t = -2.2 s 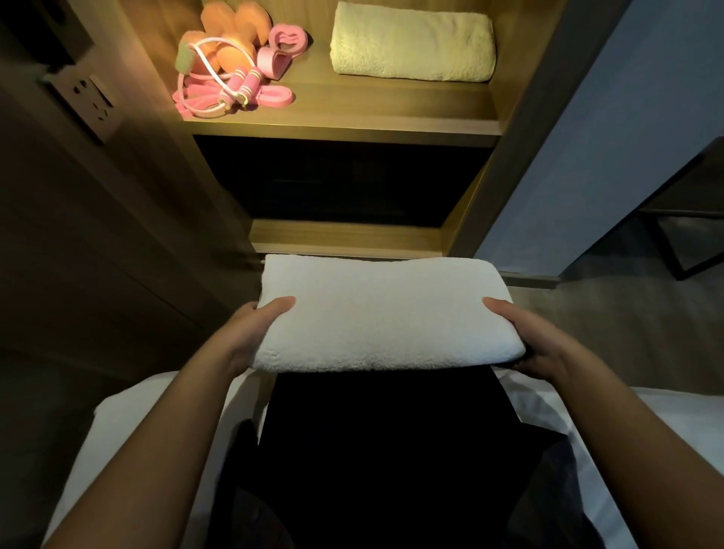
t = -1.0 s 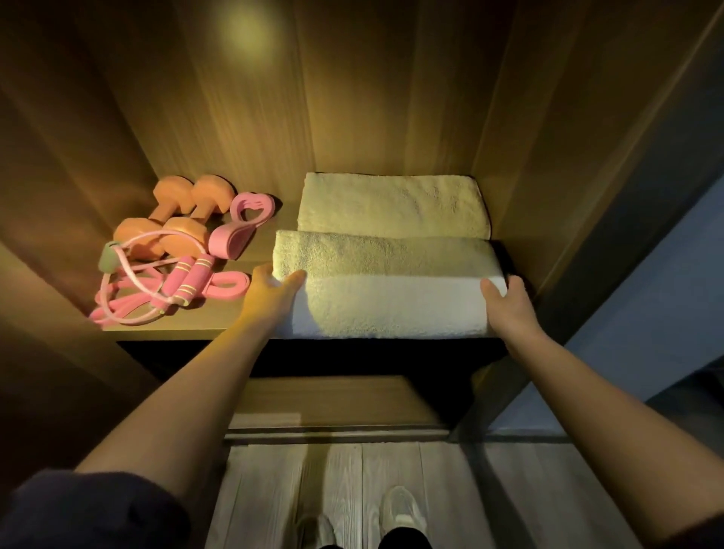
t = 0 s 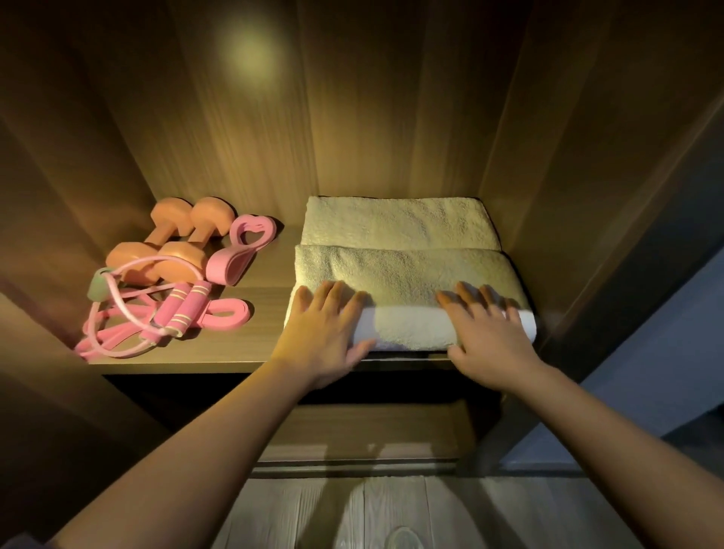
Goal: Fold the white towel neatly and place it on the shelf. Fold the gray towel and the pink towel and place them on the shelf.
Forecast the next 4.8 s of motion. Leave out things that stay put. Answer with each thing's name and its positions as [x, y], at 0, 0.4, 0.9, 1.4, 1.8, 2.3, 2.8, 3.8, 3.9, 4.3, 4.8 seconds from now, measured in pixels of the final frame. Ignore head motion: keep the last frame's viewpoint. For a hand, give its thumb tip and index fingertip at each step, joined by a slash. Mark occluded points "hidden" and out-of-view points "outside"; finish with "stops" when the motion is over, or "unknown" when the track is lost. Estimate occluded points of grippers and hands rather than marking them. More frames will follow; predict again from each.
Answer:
left hand: [370, 331]/[357, 293] [386, 292]/[368, 269] [323, 277]/[295, 279] [318, 289]/[315, 290] [290, 290]/[293, 303] [332, 294]/[312, 262] [377, 331]/[353, 286] outside outside outside outside
right hand: [455, 338]/[442, 288] [414, 295]/[414, 266] [427, 286]/[450, 260] [351, 274]/[340, 256] [351, 277]/[344, 255] [401, 283]/[408, 257] [461, 336]/[475, 298] outside outside outside outside

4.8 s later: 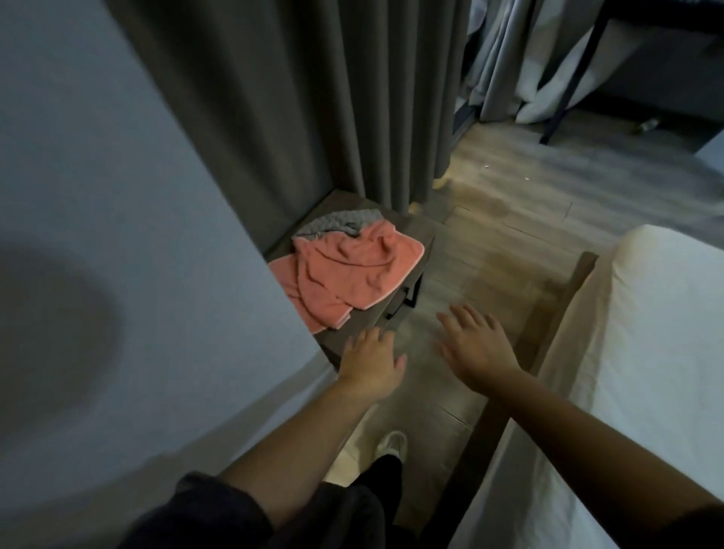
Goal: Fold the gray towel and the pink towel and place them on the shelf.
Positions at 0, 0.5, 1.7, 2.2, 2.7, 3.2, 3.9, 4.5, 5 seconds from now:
gray textured towel: [339, 222] [339, 222] [339, 222] [342, 219] [345, 162] [361, 184] [352, 487] outside outside
pink towel: [343, 272] [343, 272] [343, 272] [354, 258] [381, 179] [454, 191] [442, 543] outside outside
left hand: [403, 353]/[389, 333] [405, 272]/[391, 269] [374, 249]/[354, 249] [382, 258]/[355, 257] [380, 190]/[355, 195] [432, 187]/[389, 192] outside outside unknown
right hand: [436, 336]/[438, 307] [435, 253]/[431, 236] [362, 223]/[345, 217] [365, 231]/[350, 225] [373, 167]/[354, 165] [394, 167]/[369, 172] [342, 442]/[320, 487] outside outside

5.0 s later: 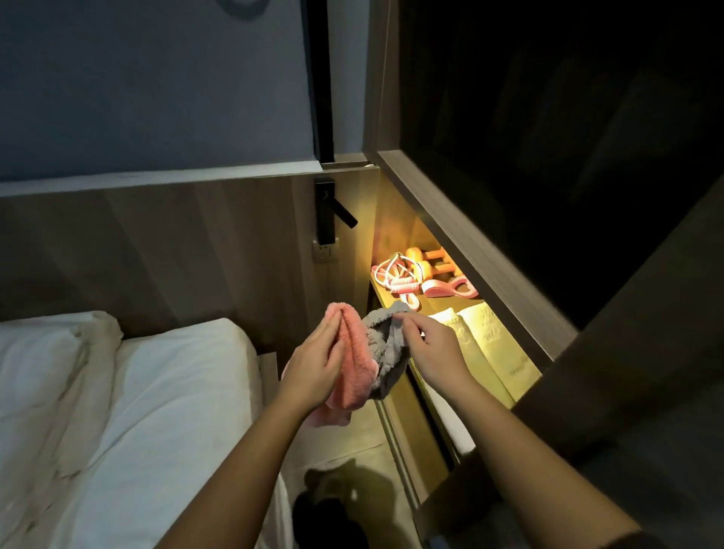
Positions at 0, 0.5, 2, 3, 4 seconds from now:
gray textured towel: [387, 345] [374, 275] [305, 385] [335, 367] [345, 359]
pink towel: [348, 368] [354, 316] [305, 435] [321, 430] [321, 430]
left hand: [343, 335]/[338, 303] [343, 266]/[357, 252] [267, 401]/[273, 407] [342, 346]/[341, 336] [340, 326]/[345, 327]
right hand: [406, 318]/[391, 315] [382, 266]/[373, 274] [320, 361]/[313, 366] [359, 341]/[343, 345] [368, 357]/[361, 355]

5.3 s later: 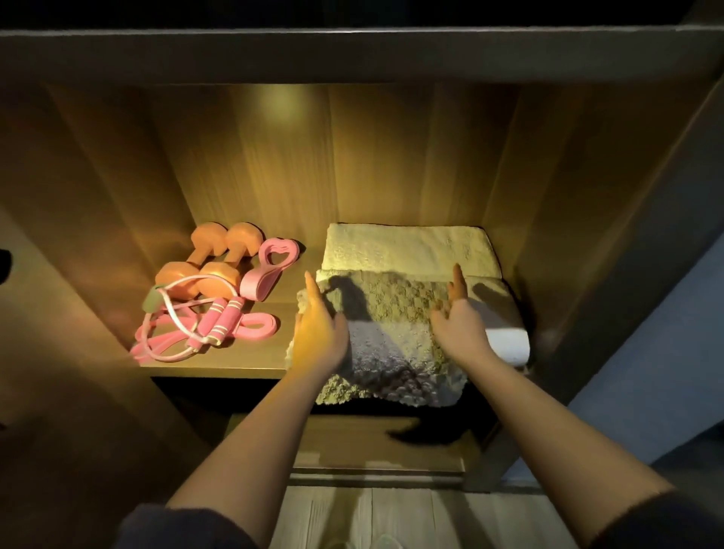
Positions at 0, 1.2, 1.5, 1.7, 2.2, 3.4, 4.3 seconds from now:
gray textured towel: [387, 337] [384, 351] [382, 360] [384, 363] [385, 332] [379, 320] outside
left hand: [337, 314]/[306, 273] [313, 390]/[309, 402] [297, 414]/[289, 404] [283, 409]/[278, 389] [286, 329]/[286, 350] [277, 298]/[268, 288] [171, 495]/[182, 515]
right hand: [435, 307]/[457, 263] [445, 390]/[450, 391] [462, 408]/[464, 404] [482, 409]/[471, 392] [476, 327]/[485, 359] [468, 299]/[480, 285] [508, 466]/[525, 495]

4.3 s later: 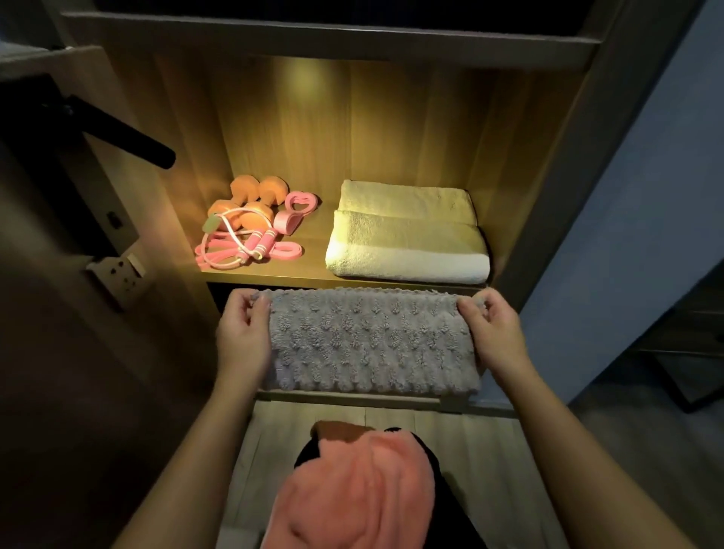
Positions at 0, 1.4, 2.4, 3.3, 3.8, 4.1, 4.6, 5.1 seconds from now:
gray textured towel: [369, 342] [363, 359] [374, 360] [369, 343] [368, 372] [369, 370] [365, 372] [358, 395]
left hand: [264, 294]/[270, 304] [280, 335]/[289, 341] [274, 347]/[277, 353] [273, 334]/[286, 358] [324, 335]/[325, 349] [361, 345]/[358, 348] [361, 351]/[356, 351] [366, 355]/[352, 342]
right hand: [458, 298]/[465, 312] [445, 321]/[436, 329] [460, 328]/[457, 343] [458, 294]/[461, 312] [409, 325]/[412, 345] [376, 338]/[384, 356] [380, 335]/[360, 350] [361, 375]/[358, 359]

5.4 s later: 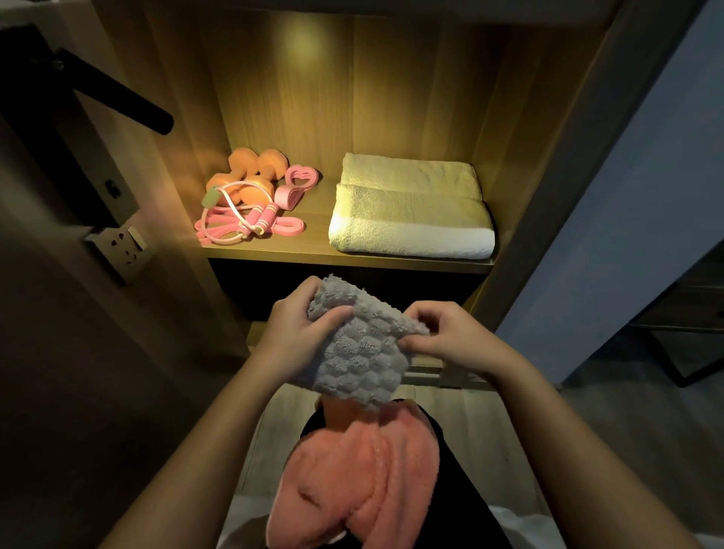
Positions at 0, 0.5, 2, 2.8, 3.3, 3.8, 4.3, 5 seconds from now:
gray textured towel: [361, 345] [379, 350] [359, 348] [376, 321] [371, 324] [375, 333] [380, 325] [390, 327]
left hand: [349, 308]/[341, 301] [371, 320]/[371, 311] [344, 291]/[339, 296] [345, 334]/[343, 310] [342, 317]/[338, 288] [359, 323]/[362, 303] [344, 349]/[355, 292] [343, 346]/[352, 318]
right hand: [398, 345]/[400, 335] [387, 325]/[382, 308] [382, 355]/[393, 353] [396, 303]/[402, 249] [399, 323]/[393, 284] [387, 330]/[377, 279] [410, 314]/[403, 297] [413, 309]/[410, 295]

